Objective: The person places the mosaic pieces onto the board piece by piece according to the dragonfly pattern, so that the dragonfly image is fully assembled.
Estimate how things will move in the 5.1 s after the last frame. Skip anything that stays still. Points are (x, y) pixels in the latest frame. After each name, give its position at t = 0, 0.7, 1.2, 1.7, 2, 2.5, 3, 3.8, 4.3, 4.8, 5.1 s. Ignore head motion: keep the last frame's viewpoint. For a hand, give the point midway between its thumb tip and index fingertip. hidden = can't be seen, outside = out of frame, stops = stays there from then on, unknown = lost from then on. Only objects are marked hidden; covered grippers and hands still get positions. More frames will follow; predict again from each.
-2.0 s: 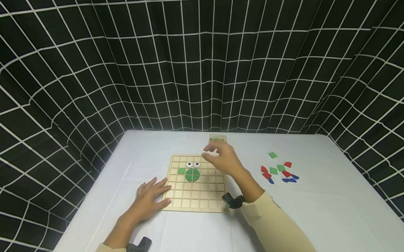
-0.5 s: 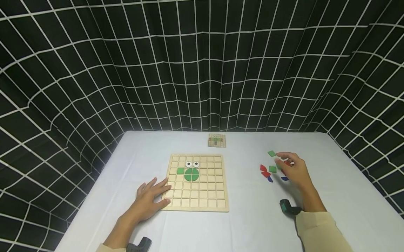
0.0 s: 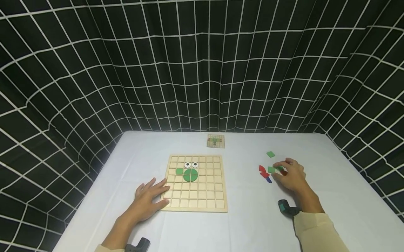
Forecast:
green square tile: (271, 170) (272, 168) (269, 164) (260, 159) (252, 157) (231, 156) (204, 158) (180, 165) (178, 173) (177, 178) (177, 177)
right hand: (279, 170) (279, 169) (277, 165) (267, 160) (259, 158) (237, 158) (210, 160) (185, 166) (183, 174) (182, 178) (182, 178)

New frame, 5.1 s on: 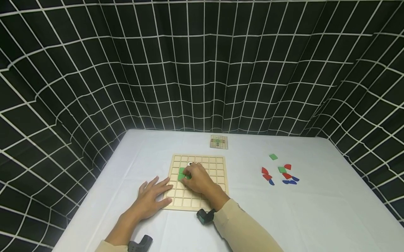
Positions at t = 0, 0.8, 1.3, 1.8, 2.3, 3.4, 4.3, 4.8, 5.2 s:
red quarter-circle tile: (264, 171) (264, 171) (264, 171) (264, 171) (264, 171) (260, 170) (259, 171) (256, 166) (247, 161)
right hand: (186, 178) (191, 163) (209, 155) (239, 149) (269, 150) (266, 171) (266, 173) (262, 168) (252, 162)

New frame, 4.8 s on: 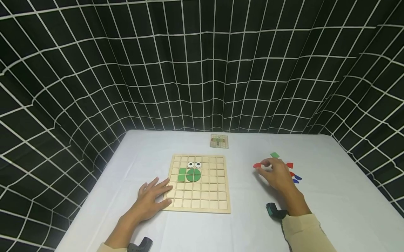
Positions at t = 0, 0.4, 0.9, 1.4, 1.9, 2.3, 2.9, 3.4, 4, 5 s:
red quarter-circle tile: (257, 166) (247, 160) (222, 156) (196, 157) (182, 160) (177, 164) (175, 169) stops
right hand: (263, 167) (252, 161) (228, 157) (202, 158) (186, 161) (182, 165) (180, 170) (180, 171) (182, 160) (217, 148)

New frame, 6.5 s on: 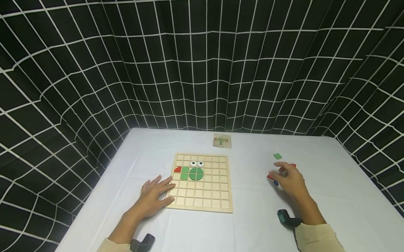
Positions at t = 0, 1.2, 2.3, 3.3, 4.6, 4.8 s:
red quarter-circle tile: (270, 176) (271, 174) (246, 162) (195, 157) (177, 173) (176, 175)
right hand: (277, 168) (277, 176) (253, 164) (200, 160) (181, 175) (181, 176)

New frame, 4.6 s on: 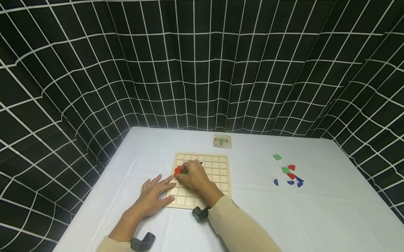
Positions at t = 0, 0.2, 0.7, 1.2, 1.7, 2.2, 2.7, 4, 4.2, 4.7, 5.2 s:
right hand: (182, 174) (182, 176) (182, 176) (187, 161) (205, 149) (236, 144) (271, 143) (291, 164) (289, 167) (287, 169) (287, 171)

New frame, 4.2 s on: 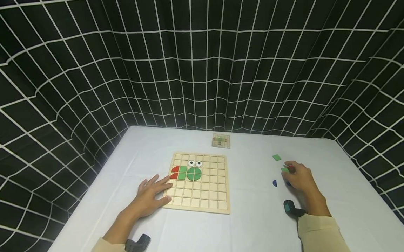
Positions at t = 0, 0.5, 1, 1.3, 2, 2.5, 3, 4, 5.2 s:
green square tile: (285, 170) (283, 171) (282, 171) (280, 171) (279, 168) (270, 162) (255, 156) (212, 156) (207, 170)
right hand: (288, 168) (287, 170) (286, 172) (286, 173) (285, 170) (276, 164) (261, 159) (217, 158) (211, 172)

